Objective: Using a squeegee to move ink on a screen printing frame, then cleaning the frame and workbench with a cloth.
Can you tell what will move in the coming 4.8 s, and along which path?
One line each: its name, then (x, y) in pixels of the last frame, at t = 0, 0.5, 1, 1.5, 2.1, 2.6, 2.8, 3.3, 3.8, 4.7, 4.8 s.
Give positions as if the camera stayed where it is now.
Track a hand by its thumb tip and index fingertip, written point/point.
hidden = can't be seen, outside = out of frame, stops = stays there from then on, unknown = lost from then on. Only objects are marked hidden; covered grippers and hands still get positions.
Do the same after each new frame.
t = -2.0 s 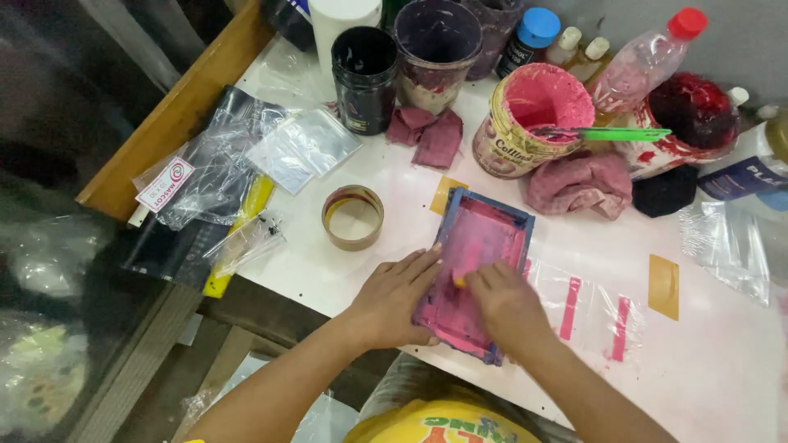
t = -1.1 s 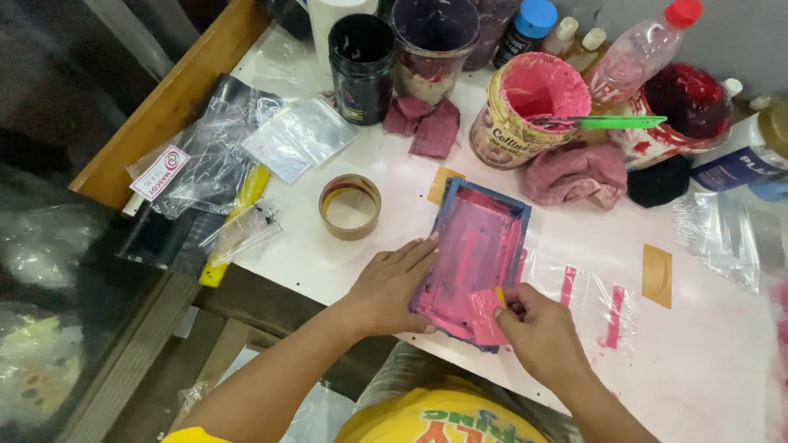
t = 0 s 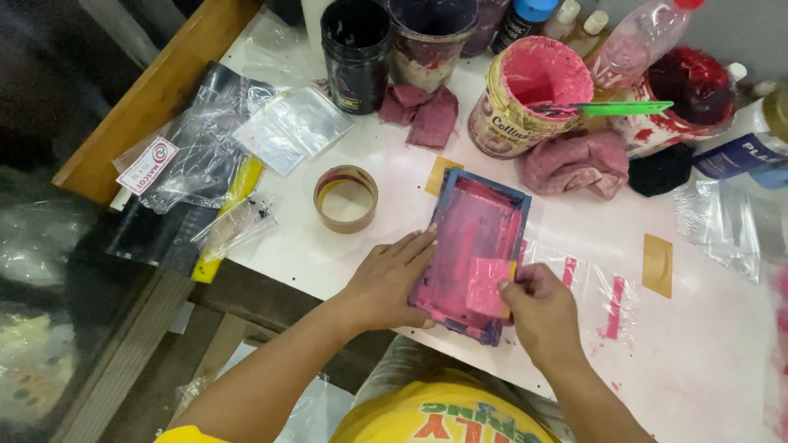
small yellow squeegee with pink ink: (490, 287) (479, 310) (467, 307) (491, 279) (503, 319) (475, 313) (464, 306) (500, 249) (484, 209) stops
right hand: (505, 284)/(505, 285) (491, 308)/(495, 313) (481, 305)/(485, 306) (506, 278)/(511, 274) (520, 317)/(521, 319) (490, 312)/(492, 309) (478, 304)/(483, 308) (514, 248)/(520, 245) (496, 209)/(496, 208) stops

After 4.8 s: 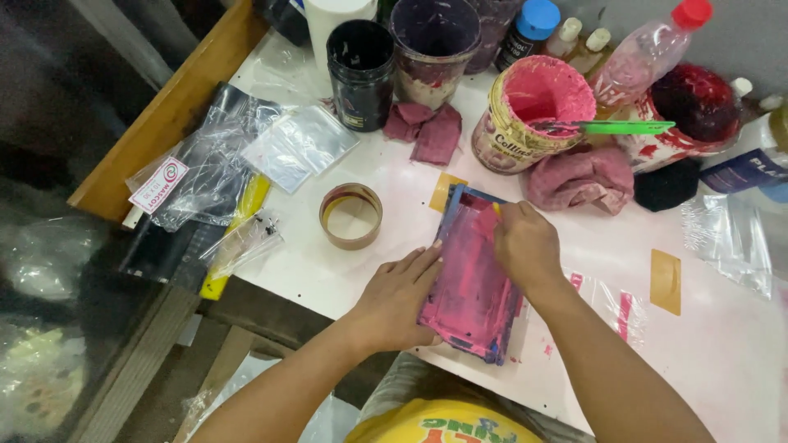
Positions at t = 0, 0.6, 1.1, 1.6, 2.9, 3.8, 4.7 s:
small yellow squeegee with pink ink: (492, 219) (482, 214) (448, 320) (486, 222) (472, 214) (492, 230) (479, 221)
right hand: (503, 225)/(505, 221) (493, 217)/(490, 217) (465, 329)/(453, 318) (495, 225)/(501, 221) (491, 224)/(480, 219) (505, 234)/(504, 227) (492, 228)/(486, 226)

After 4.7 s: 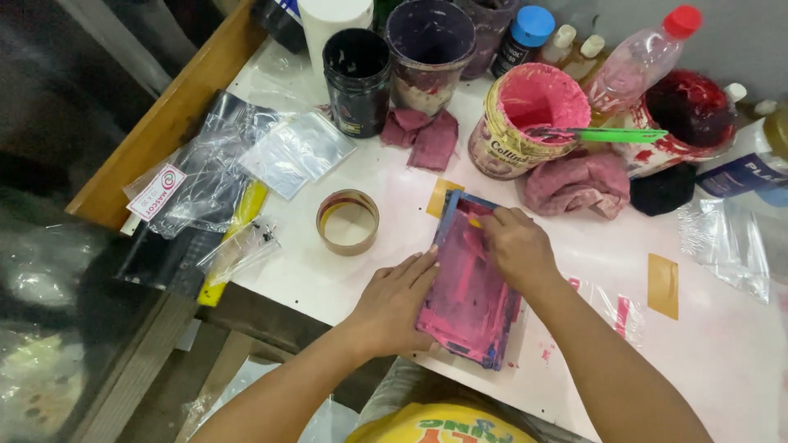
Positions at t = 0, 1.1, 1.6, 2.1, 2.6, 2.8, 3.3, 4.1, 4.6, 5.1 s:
small yellow squeegee with pink ink: (477, 224) (463, 325) (484, 216) (443, 322) (462, 324) (473, 317) (485, 224) (470, 246) (452, 327) (487, 238)
right hand: (490, 231)/(483, 229) (474, 319)/(467, 319) (498, 221)/(496, 220) (464, 326)/(451, 319) (470, 323)/(458, 320) (485, 310)/(470, 306) (498, 234)/(500, 235) (482, 251)/(478, 251) (460, 333)/(469, 342) (498, 245)/(495, 239)

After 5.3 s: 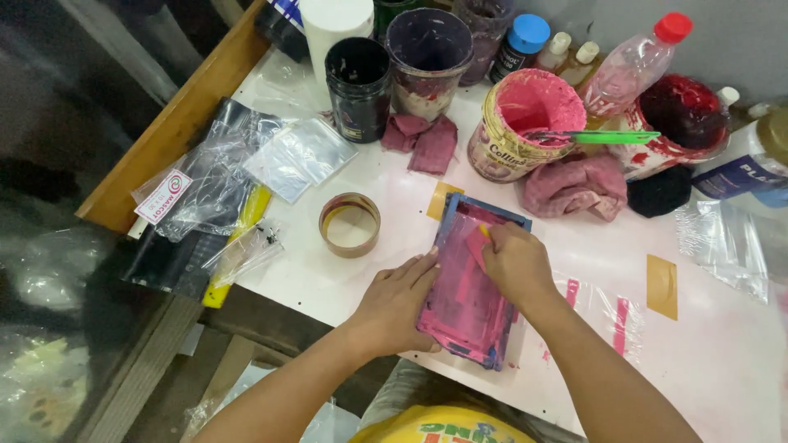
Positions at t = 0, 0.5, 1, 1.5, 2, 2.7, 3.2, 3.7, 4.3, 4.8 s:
small yellow squeegee with pink ink: (479, 242) (481, 232) (473, 233) (449, 324) (471, 284) (476, 230) (443, 286) (480, 256) (446, 336) (465, 327)
right hand: (489, 247)/(492, 244) (488, 241)/(487, 238) (484, 241)/(480, 237) (462, 329)/(461, 333) (480, 275)/(475, 276) (487, 233)/(486, 234) (453, 289)/(451, 290) (493, 252)/(487, 241) (463, 338)/(456, 346) (471, 322)/(465, 324)

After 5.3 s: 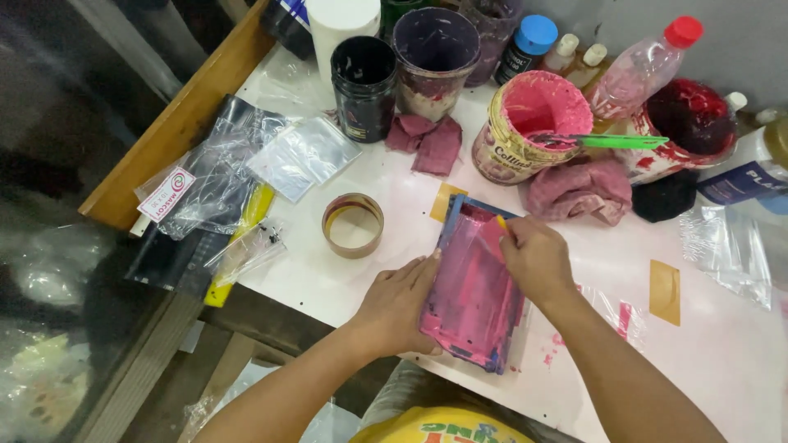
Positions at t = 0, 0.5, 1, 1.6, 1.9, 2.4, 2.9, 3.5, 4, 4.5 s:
small yellow squeegee with pink ink: (495, 235) (489, 229) (469, 266) (449, 349) (327, 286) stops
blue screen printing frame with pink mesh: (475, 282) (473, 282) (476, 281) (471, 279) (466, 281) (464, 282) (460, 281) (352, 227) (343, 219) (351, 220)
left hand: (440, 355)/(439, 256) (439, 354)/(438, 257) (438, 350)/(436, 257) (437, 327)/(423, 241) (419, 273)/(403, 235) (439, 265)/(420, 261) (437, 256)/(425, 265) (323, 206)/(310, 213) (314, 192)/(309, 200) (321, 195)/(315, 201)
right hand: (503, 240)/(504, 232) (498, 238)/(497, 238) (478, 273)/(473, 275) (438, 354)/(447, 338) (553, 371)/(560, 341) (629, 357)/(628, 338) (627, 348)/(631, 340) (631, 348)/(633, 337) stops

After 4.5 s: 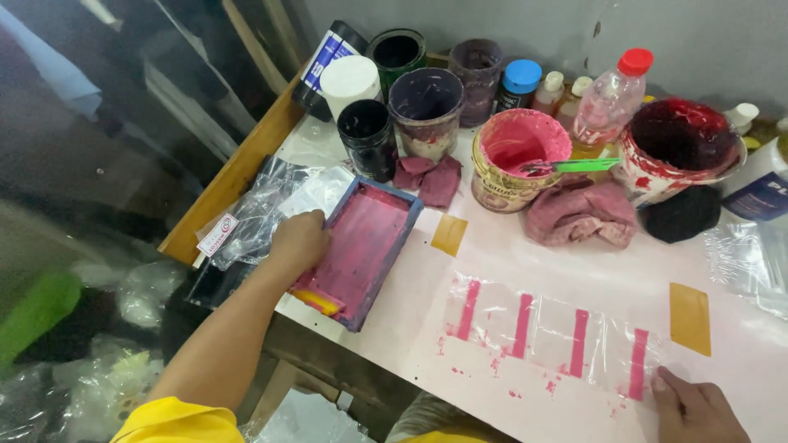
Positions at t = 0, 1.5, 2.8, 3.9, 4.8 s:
clear plastic strip with four pink stripes: (550, 335) (550, 335) (554, 333) (575, 342) (582, 335)
left hand: (325, 229)/(323, 234) (371, 253)/(353, 223) (525, 282)/(530, 276) (483, 267)/(480, 264) (489, 276)/(483, 275)
right hand: (662, 379)/(662, 371) (651, 366)/(644, 363) (694, 352)/(679, 351) (709, 373)/(701, 374) (719, 383)/(709, 378)

